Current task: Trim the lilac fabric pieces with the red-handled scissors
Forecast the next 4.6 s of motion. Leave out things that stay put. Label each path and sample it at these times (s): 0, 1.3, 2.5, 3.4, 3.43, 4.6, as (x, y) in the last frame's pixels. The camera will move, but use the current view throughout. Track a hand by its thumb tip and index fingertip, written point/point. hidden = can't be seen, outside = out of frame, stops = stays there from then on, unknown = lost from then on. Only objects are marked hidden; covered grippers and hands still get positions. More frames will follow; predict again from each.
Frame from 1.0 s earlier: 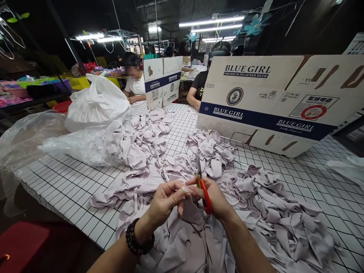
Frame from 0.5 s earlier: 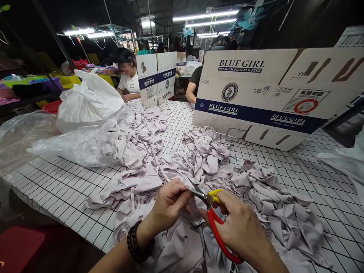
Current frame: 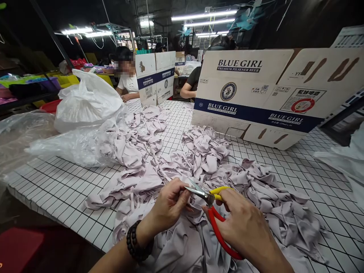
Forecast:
red and yellow handled scissors: (213, 208) (216, 213) (178, 173) (182, 171) (189, 173) (171, 190)
lilac fabric piece: (185, 215) (186, 219) (157, 177) (128, 164) (129, 165) (165, 218)
left hand: (189, 192)/(193, 194) (191, 194)/(192, 201) (145, 166)/(149, 172) (105, 107)/(102, 125) (110, 107)/(106, 125) (156, 197)/(164, 199)
right hand: (207, 204)/(216, 206) (206, 209)/(226, 219) (170, 180)/(180, 172) (165, 178)/(175, 173) (170, 177)/(179, 172) (157, 197)/(160, 189)

